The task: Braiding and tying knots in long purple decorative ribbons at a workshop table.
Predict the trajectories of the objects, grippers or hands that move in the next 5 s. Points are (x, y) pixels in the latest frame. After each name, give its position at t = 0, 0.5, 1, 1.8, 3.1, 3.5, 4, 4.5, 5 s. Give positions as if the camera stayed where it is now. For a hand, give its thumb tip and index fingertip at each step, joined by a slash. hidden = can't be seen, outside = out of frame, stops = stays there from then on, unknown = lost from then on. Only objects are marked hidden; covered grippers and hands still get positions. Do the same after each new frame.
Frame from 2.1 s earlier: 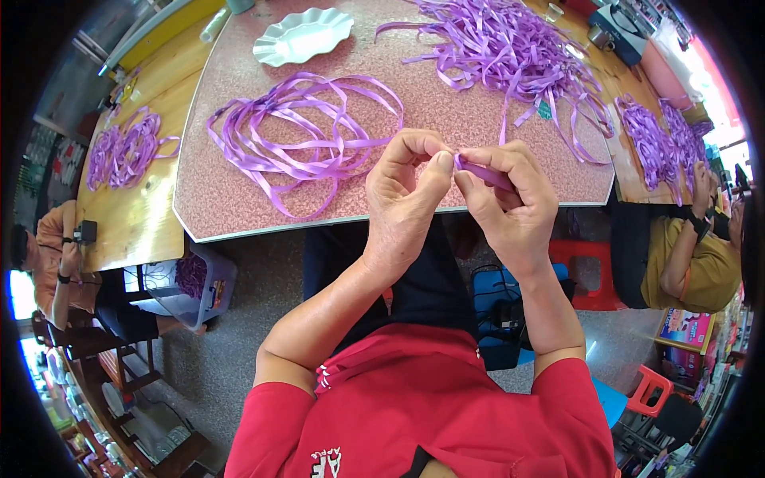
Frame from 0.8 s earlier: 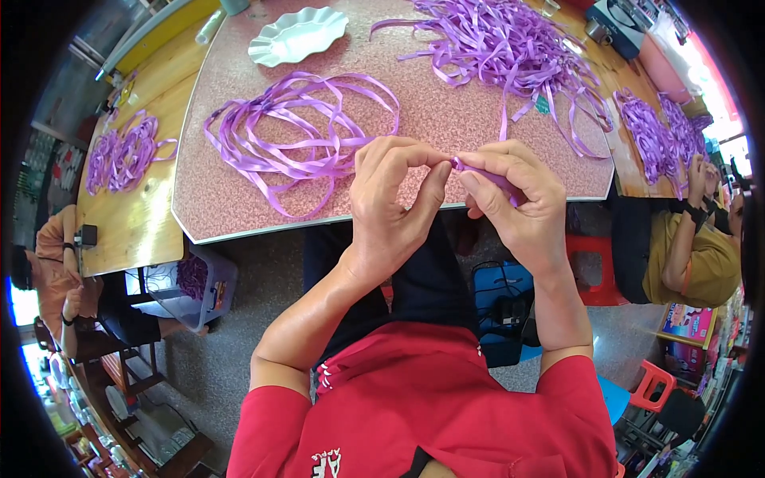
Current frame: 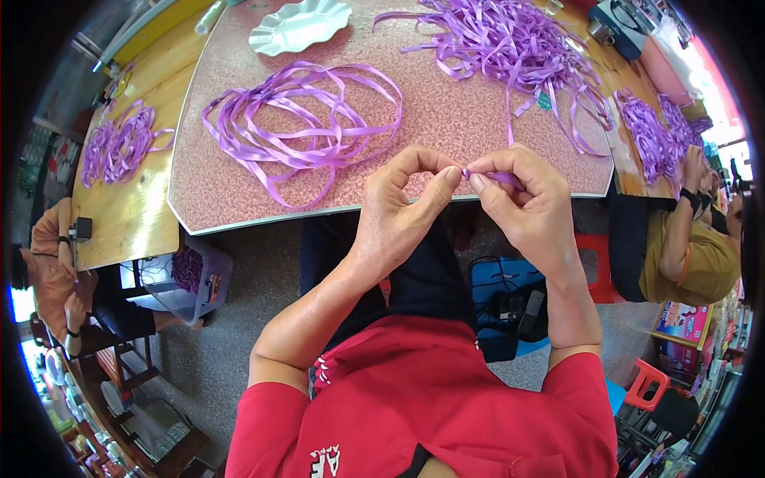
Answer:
purple satin ribbon: (502, 178) (503, 184) (508, 190) (517, 154) (544, 167) (513, 150) (544, 131) (489, 188) (561, 202)
left hand: (454, 174)/(452, 174) (458, 183)/(454, 183) (462, 186)/(457, 190) (448, 227)/(437, 221) (470, 161)/(473, 152) (495, 147)/(497, 141) (469, 138)/(465, 143) (479, 159)/(473, 171) (425, 191)/(416, 211)
right hand: (481, 180)/(477, 169) (478, 183)/(471, 172) (480, 191)/(477, 173) (476, 212)/(481, 208) (626, 139)/(640, 128) (506, 159)/(501, 147) (593, 142)/(575, 133) (499, 177)/(493, 157) (451, 203)/(439, 188)

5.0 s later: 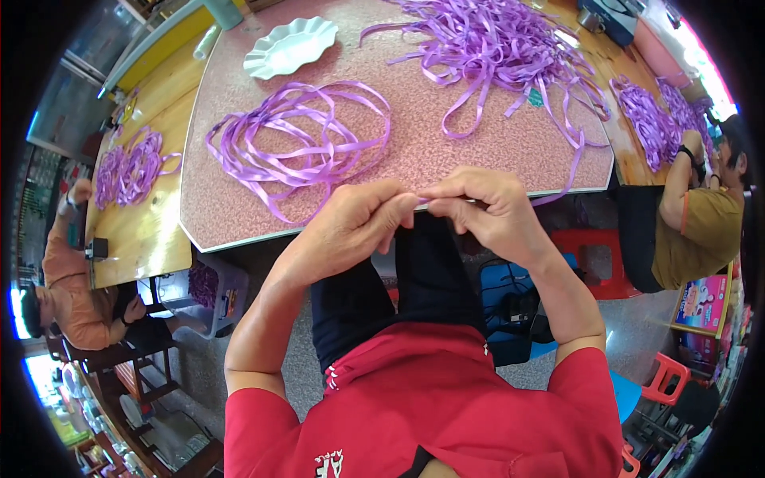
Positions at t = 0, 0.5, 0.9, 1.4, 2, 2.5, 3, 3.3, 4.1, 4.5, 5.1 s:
purple satin ribbon: (550, 198) (522, 207) (437, 146) (431, 152) (441, 188) (414, 194) (426, 199) (424, 190) (420, 191) (412, 209) (405, 211)
left hand: (411, 199)/(407, 219) (400, 207)/(397, 220) (296, 62)/(284, 54) (334, 87)/(327, 101) (405, 180)/(404, 204) (396, 212)/(391, 206) (403, 214)/(399, 204) (379, 202)/(384, 197) (404, 215)/(399, 207) (393, 199)/(398, 201) (395, 210)/(398, 205)
right hand: (439, 209)/(426, 195) (416, 216)/(406, 208) (447, 150)/(449, 154) (443, 158)/(445, 158) (430, 195)/(425, 183) (433, 176)/(425, 167) (432, 175)/(424, 182) (442, 184)/(435, 180) (421, 193)/(416, 198) (422, 209)/(421, 202) (418, 211)/(415, 205)

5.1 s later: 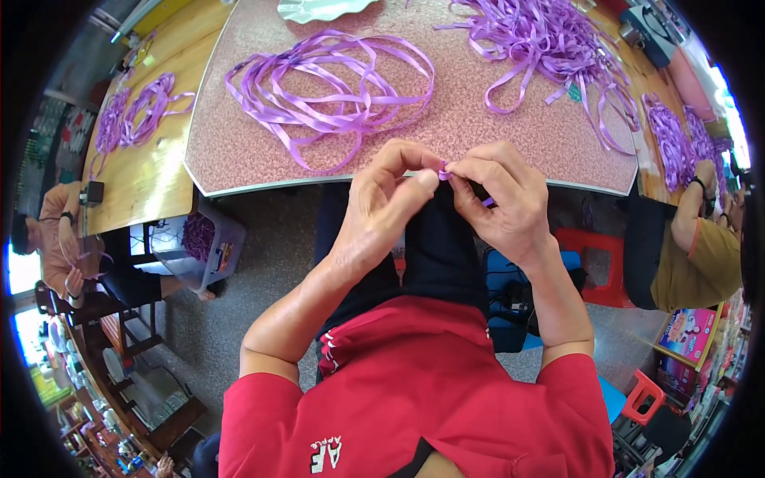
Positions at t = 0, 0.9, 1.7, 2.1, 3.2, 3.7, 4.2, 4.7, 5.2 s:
purple satin ribbon: (445, 174) (453, 167) (450, 156) (453, 158) (457, 155) (455, 157) (458, 157) (460, 165) (466, 173)
right hand: (457, 178)/(459, 169) (465, 164)/(454, 168) (460, 164)/(455, 157) (466, 159)/(458, 156) (477, 148)/(460, 158) (466, 159)/(458, 157) (470, 158)/(462, 157) (470, 174)/(466, 162) (476, 183)/(469, 169)

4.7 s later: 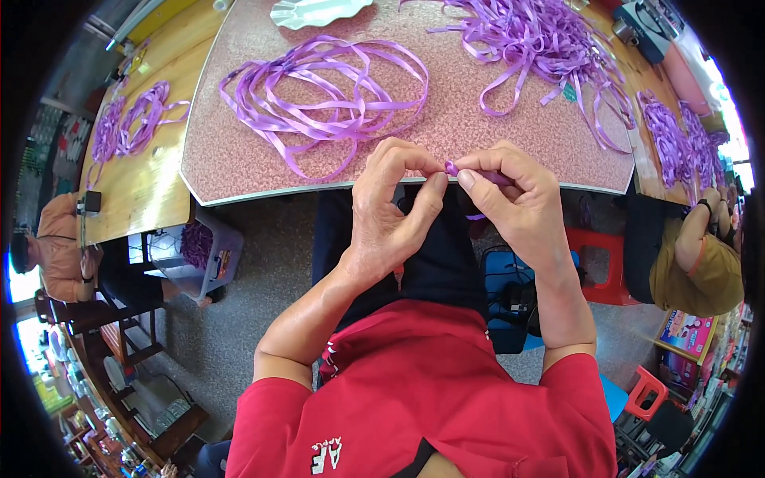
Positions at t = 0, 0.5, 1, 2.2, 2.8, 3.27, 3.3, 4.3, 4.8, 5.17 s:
purple satin ribbon: (454, 170) (460, 178) (458, 187) (453, 218) (537, 172) (514, 179) (504, 185) (467, 237) (412, 170) (513, 161)
left hand: (435, 180)/(430, 170) (440, 185)/(436, 175) (446, 194)/(439, 188) (432, 224)/(424, 216) (499, 204)/(511, 187) (479, 178)/(482, 186) (480, 179)/(482, 187) (393, 263)/(379, 279) (216, 226)/(217, 236) (213, 197)/(237, 208)
right hand: (464, 179)/(459, 167) (471, 188)/(463, 174) (471, 194)/(461, 180) (473, 214)/(475, 205) (591, 123)/(566, 114) (577, 125)/(580, 106) (572, 132)/(581, 109) (543, 205)/(543, 201) (631, 146)/(629, 148) (630, 154)/(624, 144)

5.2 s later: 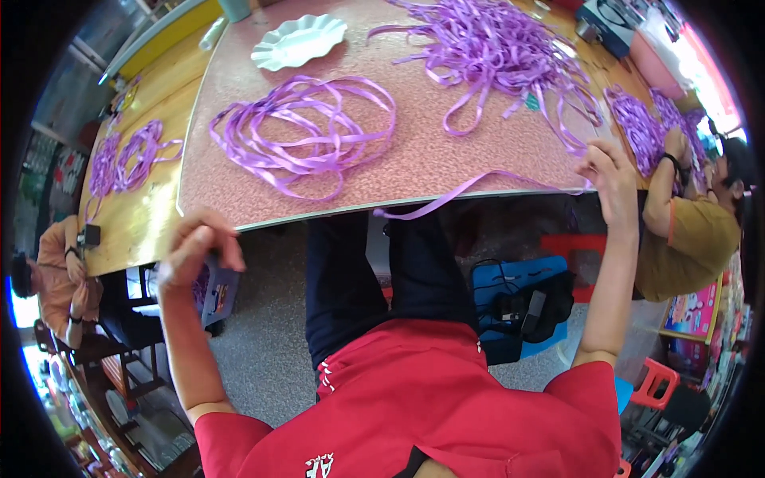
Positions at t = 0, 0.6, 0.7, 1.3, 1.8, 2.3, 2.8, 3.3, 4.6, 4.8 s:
purple satin ribbon: (484, 176) (461, 193) (456, 184) (429, 197) (461, 174) (400, 181) (432, 262) (427, 246) (422, 259) (424, 251)
left hand: (209, 229)/(230, 238) (487, 217)/(495, 151) (465, 188)/(485, 136) (459, 185)/(470, 131) (332, 186)/(358, 143) (222, 199)/(243, 164) (358, 209)/(384, 190) (424, 232)/(424, 224) (415, 217)/(419, 203) (416, 216)/(419, 203)
right hand: (596, 150)/(590, 142) (516, 192)/(518, 165) (507, 195)/(509, 168) (476, 208)/(476, 179) (599, 170)/(591, 144) (615, 188)/(615, 185) (522, 186)/(516, 163) (419, 221)/(413, 209) (448, 184)/(437, 173) (432, 195)/(429, 182)

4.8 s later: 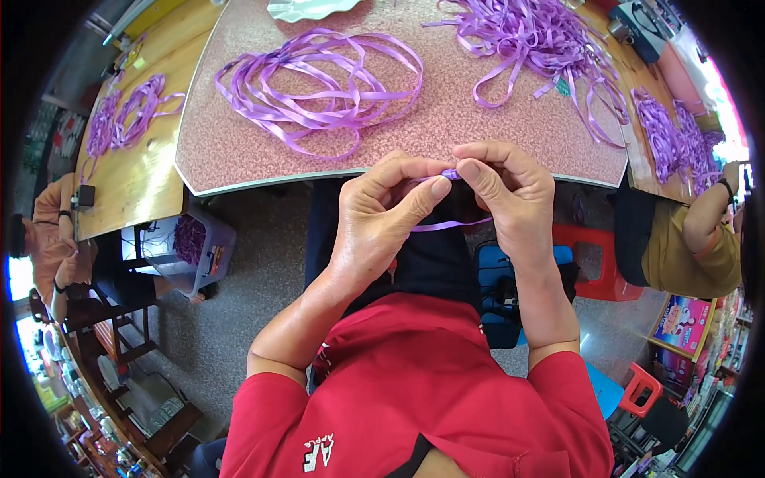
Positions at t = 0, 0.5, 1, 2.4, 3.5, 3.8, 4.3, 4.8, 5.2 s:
purple satin ribbon: (448, 225) (450, 236) (452, 245) (436, 217) hidden hidden hidden hidden hidden
purple satin ribbon: hidden hidden hidden hidden (519, 82) (523, 120) (624, 102) (547, 52) (564, 32)
left hand: (444, 185)/(447, 171) (442, 194)/(443, 181) (446, 203)/(447, 193) (437, 179)/(436, 176) (457, 133)/(481, 87) (515, 152)/(525, 116) (530, 10)/(524, 10) (463, 49)/(454, 48) (487, 57)/(493, 73)
right hand: (465, 164)/(461, 149) (466, 184)/(463, 172) (471, 196)/(462, 182) (454, 181)/(450, 160) (495, 149)/(501, 139) (539, 148)/(546, 137) (685, 124)/(683, 114) (652, 94)/(648, 89) (654, 37)/(651, 30)

